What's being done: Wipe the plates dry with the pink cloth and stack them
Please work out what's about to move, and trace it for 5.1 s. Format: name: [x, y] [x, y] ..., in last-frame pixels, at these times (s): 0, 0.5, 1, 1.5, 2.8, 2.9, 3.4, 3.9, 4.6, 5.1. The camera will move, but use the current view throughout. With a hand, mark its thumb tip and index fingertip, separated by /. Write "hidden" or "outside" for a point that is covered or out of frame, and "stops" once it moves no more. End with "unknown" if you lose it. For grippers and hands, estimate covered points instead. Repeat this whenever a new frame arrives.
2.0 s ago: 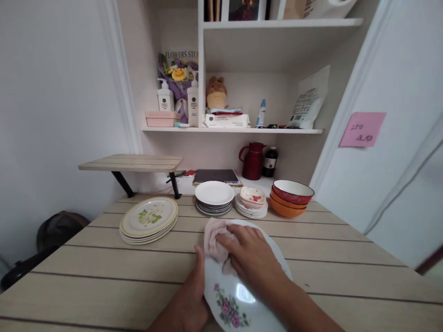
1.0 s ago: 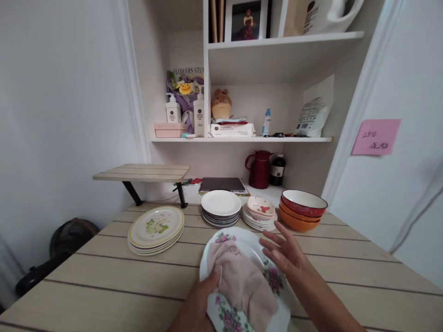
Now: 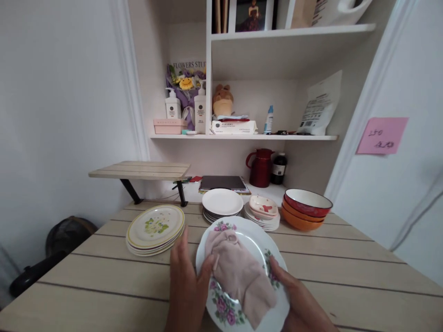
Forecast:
white plate with purple flowers: [242, 277] [247, 276] [248, 280] [246, 286] [251, 293] [257, 302] [256, 295] [248, 270] [256, 307] [257, 279]
pink cloth: [240, 275] [240, 279] [172, 253] [209, 262] [209, 259] [217, 267] [215, 259] [211, 257] [219, 267] [218, 257]
left hand: [209, 255]/[189, 231] [237, 282]/[217, 240] [176, 247]/[170, 234] [210, 262]/[211, 250] [217, 262]/[219, 254] [223, 267]/[224, 258] [226, 260]/[223, 252] [225, 261]/[225, 250] [229, 278]/[231, 266] [230, 264]/[229, 253]
right hand: [268, 255]/[242, 262] [270, 264]/[248, 263] [269, 261]/[248, 269] [261, 270]/[246, 270] [288, 282]/[259, 246] [282, 292]/[254, 259] [272, 261]/[264, 242] [277, 255]/[274, 237] [276, 291]/[252, 264] [274, 262]/[265, 246]

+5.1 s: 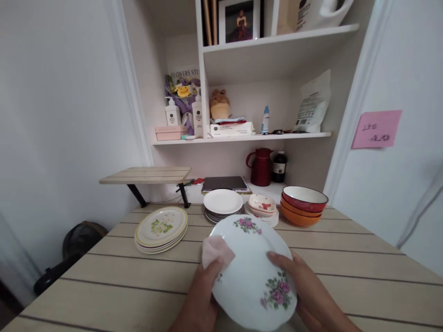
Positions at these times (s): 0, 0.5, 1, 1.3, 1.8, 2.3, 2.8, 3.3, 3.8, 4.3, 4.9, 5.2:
white plate with purple flowers: [251, 270] [245, 282] [253, 296] [253, 277] [244, 280] [247, 292] [251, 274] [252, 261] [240, 270] [244, 279] [261, 303] [263, 310]
pink cloth: [217, 252] [207, 248] [219, 255] [217, 251] [206, 248] [212, 254] [217, 254] [216, 266] [204, 255] [205, 258] [212, 292] [263, 329]
left hand: [226, 257]/[227, 248] [216, 256]/[220, 247] [228, 264]/[230, 256] [227, 258]/[230, 252] [216, 255]/[220, 247] [222, 261]/[227, 257] [229, 260]/[230, 254] [213, 249]/[229, 246] [221, 259]/[221, 252] [224, 264]/[220, 255] [202, 300]/[207, 270] outside/[257, 276]
right hand: [265, 253]/[260, 241] [270, 264]/[255, 241] [260, 266]/[254, 245] [266, 251]/[267, 234] [264, 257]/[256, 240] [258, 266]/[250, 253] [266, 253]/[262, 246] [265, 250]/[263, 242] [263, 251]/[240, 251] [265, 260]/[245, 259] [293, 300]/[264, 283] [295, 308]/[265, 288]

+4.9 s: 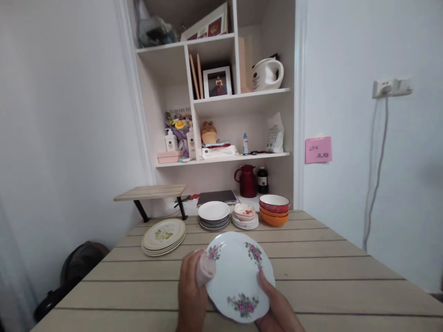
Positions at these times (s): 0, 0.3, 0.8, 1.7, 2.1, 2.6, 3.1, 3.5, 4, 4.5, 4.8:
white plate with purple flowers: [239, 276] [240, 279] [239, 280] [232, 293] [237, 281] [240, 278] [233, 298] [241, 283] [243, 285] [239, 274] [235, 269]
pink cloth: [205, 268] [241, 292] [239, 294] [229, 255] [247, 298] [239, 290] [242, 262] [235, 303] [242, 270] [232, 263] [229, 269]
left hand: [199, 275]/[201, 253] [231, 305]/[237, 258] [238, 311]/[228, 263] [225, 248]/[229, 239] [236, 298]/[248, 276] [230, 289]/[241, 274] [233, 257]/[243, 244] [220, 300]/[234, 278] [243, 274]/[232, 242] [203, 254]/[210, 248] [212, 256]/[228, 251]
right hand: [257, 267]/[243, 265] [258, 271]/[242, 267] [255, 271]/[240, 268] [256, 272]/[238, 272] [261, 270]/[241, 268] [263, 269]/[243, 266] [260, 274]/[239, 274] [267, 273]/[243, 267] [262, 275]/[244, 269] [251, 257]/[240, 265] [239, 245]/[240, 242]

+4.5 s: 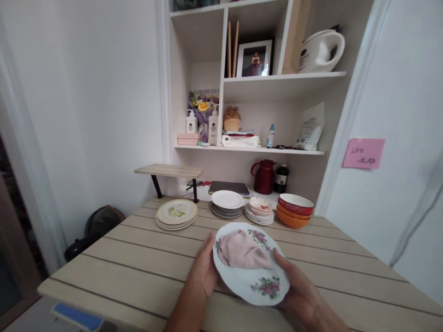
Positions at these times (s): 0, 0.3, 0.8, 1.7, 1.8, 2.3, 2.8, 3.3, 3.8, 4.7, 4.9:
white plate with purple flowers: [251, 263] [247, 257] [249, 264] [243, 261] [248, 265] [232, 252] [246, 263] [259, 271] [239, 254] [255, 270] [252, 268]
pink cloth: [244, 251] [239, 256] [234, 261] [232, 263] [232, 255] [251, 261] [243, 240] [234, 232] [257, 265] [230, 249] [251, 230]
left hand: [217, 236]/[223, 232] [226, 240]/[242, 239] [227, 242]/[242, 240] [226, 241]/[239, 241] [230, 242]/[242, 243] [221, 240]/[231, 239] [229, 243]/[240, 244] [235, 244]/[248, 249] [224, 236]/[235, 238] [224, 234]/[247, 244] [232, 238]/[246, 246]
right hand: [266, 250]/[251, 254] [255, 235]/[253, 233] [233, 254]/[231, 233] [244, 277]/[231, 257] [242, 267]/[231, 247] [263, 266]/[252, 256] [247, 248]/[240, 234] [238, 253]/[230, 236] [259, 269]/[252, 257] [237, 260]/[230, 245] [255, 243]/[249, 232]

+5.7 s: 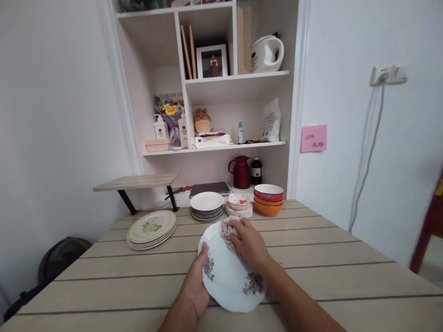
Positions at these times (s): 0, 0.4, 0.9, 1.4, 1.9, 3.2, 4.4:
white plate with purple flowers: [233, 266] [236, 271] [237, 271] [235, 268] [215, 253] [224, 258] [225, 268]
pink cloth: [229, 232] [222, 233] [216, 272] [231, 231] [235, 232] [235, 253] [227, 297]
left hand: [212, 244]/[226, 248] [208, 241]/[227, 243] [202, 242]/[228, 244] [211, 245]/[224, 246] [204, 247]/[207, 240] [205, 244]/[217, 240] [205, 244]/[220, 243]
right hand: [230, 239]/[227, 231] [226, 241]/[219, 233] [213, 286]/[208, 272] [233, 240]/[228, 230] [237, 238]/[233, 227] [233, 252]/[232, 244] [224, 307]/[220, 288]

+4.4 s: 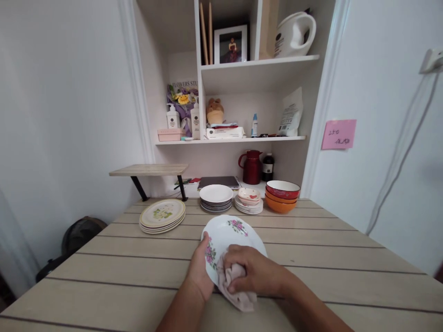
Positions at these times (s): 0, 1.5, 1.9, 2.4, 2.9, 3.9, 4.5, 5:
white plate with purple flowers: [234, 257] [238, 255] [243, 263] [243, 263] [233, 253] [232, 252] [235, 253] [231, 252]
pink cloth: [235, 284] [246, 230] [222, 237] [237, 258] [232, 246] [225, 230] [217, 235] [234, 258]
right hand: [232, 293]/[228, 275] [248, 232]/[246, 225] [227, 248]/[218, 239] [234, 264]/[230, 253] [231, 252]/[226, 242] [229, 246]/[218, 228] [229, 252]/[210, 242] [250, 262]/[233, 263]

